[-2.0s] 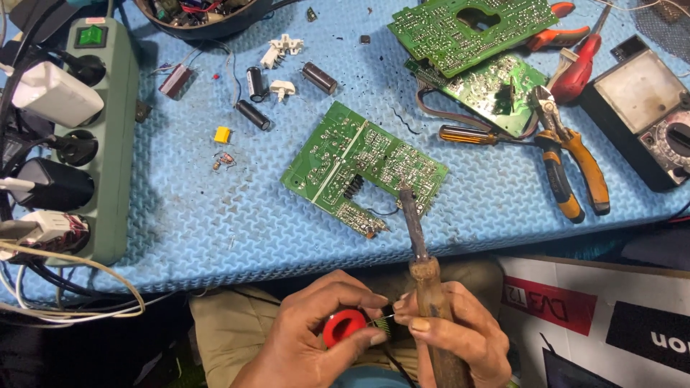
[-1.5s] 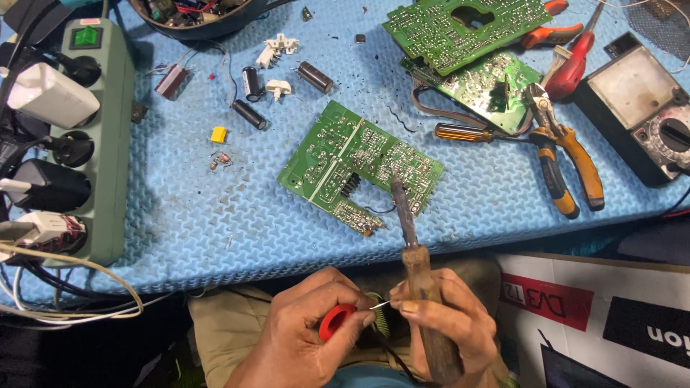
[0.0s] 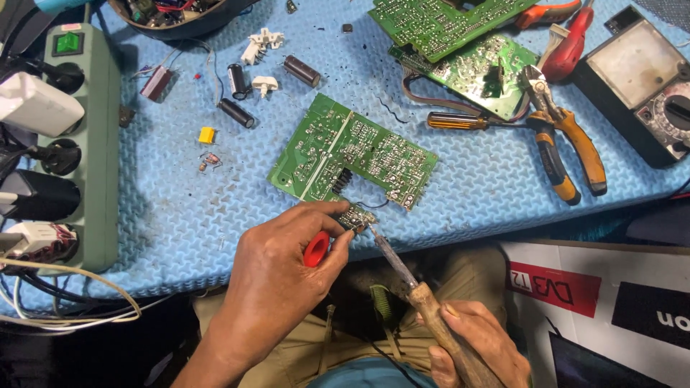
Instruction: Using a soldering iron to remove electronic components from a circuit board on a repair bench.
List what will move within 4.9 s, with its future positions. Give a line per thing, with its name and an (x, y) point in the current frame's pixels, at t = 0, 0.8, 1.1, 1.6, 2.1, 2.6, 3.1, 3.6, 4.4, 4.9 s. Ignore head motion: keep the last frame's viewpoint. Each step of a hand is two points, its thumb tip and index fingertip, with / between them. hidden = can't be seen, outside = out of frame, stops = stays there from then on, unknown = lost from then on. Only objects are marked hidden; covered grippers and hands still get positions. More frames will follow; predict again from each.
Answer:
wooden-handled soldering iron: (427, 306) (424, 304) (422, 305) (422, 304) (421, 304) (419, 307) (420, 307) (420, 308) (421, 319) (406, 313)
right hand: (431, 344)/(442, 309) (428, 335)/(436, 302) (425, 331)/(434, 304) (423, 332)/(430, 301) (422, 329)/(430, 299) (418, 336)/(428, 305) (419, 333)/(432, 305) (419, 331)/(433, 302) (426, 353)/(435, 323) (407, 345)/(421, 320)

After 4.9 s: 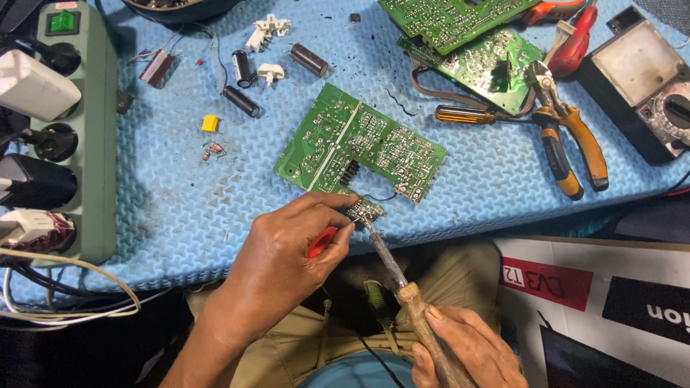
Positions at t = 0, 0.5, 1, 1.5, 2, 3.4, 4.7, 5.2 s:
wooden-handled soldering iron: (414, 305) (405, 304) (396, 305) (389, 305) (386, 306) (383, 308) (421, 310) (406, 312)
red solder wire spool: (320, 242) (321, 242) (324, 242) (327, 241) (327, 244) (298, 226) stops
left hand: (348, 230)/(342, 243) (351, 229)/(344, 240) (350, 229)/(348, 235) (351, 226)/(349, 232) (352, 224)/(351, 234) (346, 207)/(344, 209) (345, 214)/(342, 215) (343, 213)/(342, 216)
right hand: (415, 337)/(430, 312) (402, 336)/(418, 312) (386, 336)/(404, 318) (379, 336)/(395, 317) (377, 336)/(394, 319) (372, 335)/(391, 320) (413, 334)/(426, 309) (395, 338)/(409, 319)

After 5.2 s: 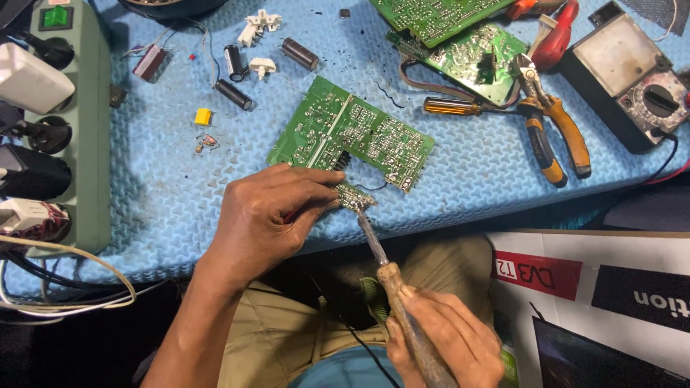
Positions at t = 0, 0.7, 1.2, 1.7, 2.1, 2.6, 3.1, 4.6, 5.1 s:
wooden-handled soldering iron: (399, 294) (408, 294) (406, 294) (408, 294) (398, 295) (385, 296) (392, 293) (402, 302) (414, 295)
right hand: (388, 319)/(401, 301) (395, 316)/(410, 293) (396, 319)/(410, 295) (402, 318)/(413, 296) (390, 320)/(403, 301) (375, 313)/(387, 303) (379, 312)/(394, 295) (389, 325)/(406, 307) (400, 317)/(417, 297)

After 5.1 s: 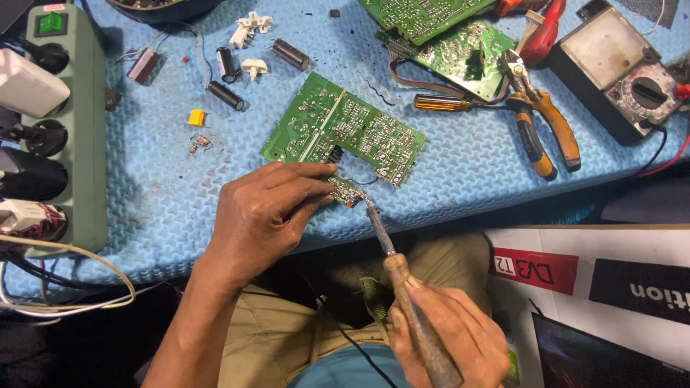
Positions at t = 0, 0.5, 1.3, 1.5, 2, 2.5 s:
wooden-handled soldering iron: (405, 288) (406, 288) (437, 265) (451, 233) (466, 166) (495, 154)
left hand: (330, 193)/(331, 192) (328, 192)/(330, 190) (328, 187)/(328, 186) (331, 195)/(334, 182) (325, 197)/(339, 179) (322, 203)/(344, 188)
right hand: (392, 310)/(408, 289) (395, 311)/(407, 289) (426, 294)/(447, 270) (446, 264)/(463, 231) (458, 180)/(470, 155) (484, 176)/(506, 151)

